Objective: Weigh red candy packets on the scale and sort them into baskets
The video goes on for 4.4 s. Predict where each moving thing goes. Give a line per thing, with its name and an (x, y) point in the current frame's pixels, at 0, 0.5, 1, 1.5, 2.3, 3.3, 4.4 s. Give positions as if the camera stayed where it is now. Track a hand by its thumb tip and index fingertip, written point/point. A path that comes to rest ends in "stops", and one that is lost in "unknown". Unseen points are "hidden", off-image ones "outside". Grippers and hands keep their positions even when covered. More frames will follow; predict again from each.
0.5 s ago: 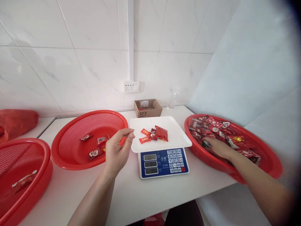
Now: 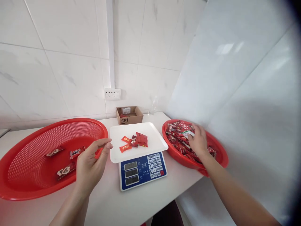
red plastic basket with sticker: (49, 157) (49, 157) (49, 157) (49, 157) (49, 157) (63, 154) outside
red candy with white edges: hidden hidden (184, 138) (144, 147) hidden (140, 149) (140, 149)
left hand: (110, 145)/(109, 141) (112, 145)/(113, 143) (112, 146)/(112, 143) (112, 146)/(114, 143) (114, 148)/(117, 145) (86, 170)/(83, 159) outside
right hand: (188, 133)/(191, 125) (175, 146)/(171, 141) (184, 140)/(181, 140) (145, 145)/(144, 144) (125, 150)/(126, 138) (171, 161)/(169, 159) (173, 162)/(170, 161)

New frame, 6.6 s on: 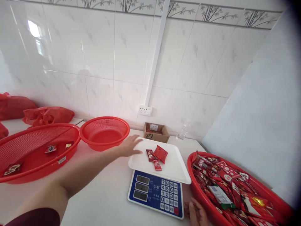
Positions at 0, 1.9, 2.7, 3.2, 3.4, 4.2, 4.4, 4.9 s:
dark red packet with white characters: hidden hidden (209, 173) (164, 154) (148, 144) stops
red candy with dark picture: hidden hidden hidden (170, 153) (159, 153) (157, 158) stops
left hand: (141, 153)/(142, 140) (116, 139)/(116, 137) (138, 147)/(139, 146) (143, 155)/(145, 150) (146, 169)/(150, 156) (142, 158)/(146, 161) (143, 158)/(146, 160) (144, 159)/(146, 159)
right hand: (191, 201)/(190, 199) (214, 194)/(211, 187) (209, 176)/(206, 169) (169, 158)/(170, 151) (158, 158)/(159, 149) (205, 175)/(202, 171) (227, 213)/(216, 198) (237, 190)/(231, 187)

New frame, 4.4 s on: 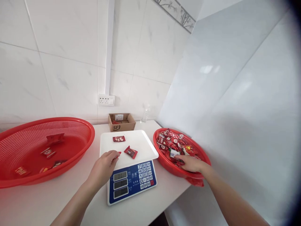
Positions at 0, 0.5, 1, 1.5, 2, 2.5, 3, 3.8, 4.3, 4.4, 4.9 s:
dark red packet with white characters: (119, 139) (119, 139) (119, 139) (119, 139) (119, 139) (117, 143) (122, 146) stops
small red and white candy: (118, 154) (117, 157) (116, 158) (115, 159) (115, 159) (112, 160) (114, 157) (113, 158) (110, 157) stops
large red packet with yellow stripes: hidden (185, 158) (181, 146) (182, 148) stops
small red candy with yellow lettering: hidden hidden hidden (186, 135) (120, 155) stops
dark red packet with round logos: hidden hidden hidden hidden hidden hidden hidden (181, 148) (153, 146) (141, 151) (136, 151)
bright red packet with white label: hidden hidden hidden hidden hidden hidden hidden hidden (145, 151) (133, 156) (115, 152)
left hand: (117, 157)/(120, 157) (119, 158)/(120, 157) (119, 157)/(120, 156) (119, 158)/(121, 157) (114, 163)/(118, 157) (113, 161)/(115, 156) (116, 157)/(117, 153) (117, 158)/(118, 153) (128, 164)/(129, 153) (129, 164)/(130, 152) (118, 153)/(116, 150)
right hand: (180, 166)/(173, 159) (183, 149)/(180, 148) (183, 139)/(183, 135) (183, 135)/(184, 132) (125, 149)/(123, 144) (119, 145)/(116, 142) (174, 157)/(175, 158) (177, 151)/(177, 146) (146, 152)/(148, 147) (134, 158)/(136, 152) (132, 156)/(133, 148)

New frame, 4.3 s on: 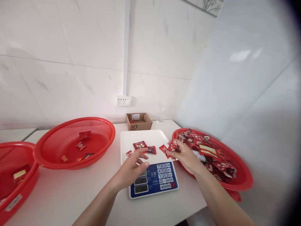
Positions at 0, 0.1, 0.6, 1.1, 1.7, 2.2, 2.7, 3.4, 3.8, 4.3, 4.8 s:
dark red packet with round logos: (174, 146) (160, 150) (155, 150) (151, 154) (150, 152) hidden hidden (149, 152) stops
bright red packet with white label: (165, 150) (152, 154) (135, 149) (137, 150) (138, 149) (138, 149) (144, 154) (149, 160) (154, 164) (121, 140) (117, 140)
left hand: (148, 162)/(148, 151) (149, 161)/(150, 150) (138, 150)/(136, 147) (135, 148)/(132, 150) (134, 146)/(134, 149) (142, 154)/(138, 148) (144, 155)/(143, 155) (147, 158)/(149, 158) (156, 171)/(156, 163) (124, 141)/(122, 141) (119, 140)/(120, 139)
right hand: (166, 151)/(167, 146) (154, 156)/(155, 151) (151, 155)/(151, 147) (150, 158)/(147, 150) (149, 155)/(146, 147) (148, 149)/(144, 152) (147, 150)/(149, 158) (145, 161)/(147, 172) (149, 164)/(154, 177) (191, 158)/(189, 160) unknown

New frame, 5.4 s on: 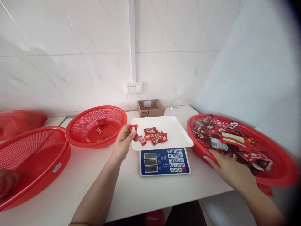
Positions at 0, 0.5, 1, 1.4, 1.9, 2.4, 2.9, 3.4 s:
bright red packet with white label: (134, 130) (149, 133) hidden hidden hidden (145, 130) stops
left hand: (136, 130)/(137, 130) (154, 134)/(154, 132) (159, 140)/(155, 126) (163, 141)/(160, 129) (163, 140)/(159, 127) (130, 143)/(130, 145) (134, 151)/(133, 156) (136, 156)/(134, 158)
right hand: (208, 155)/(207, 150) (211, 156)/(209, 150) (211, 156)/(208, 149) (211, 156)/(208, 150) (209, 156)/(207, 149) (208, 158)/(206, 150) (183, 126)/(177, 119) (161, 117)/(161, 110)

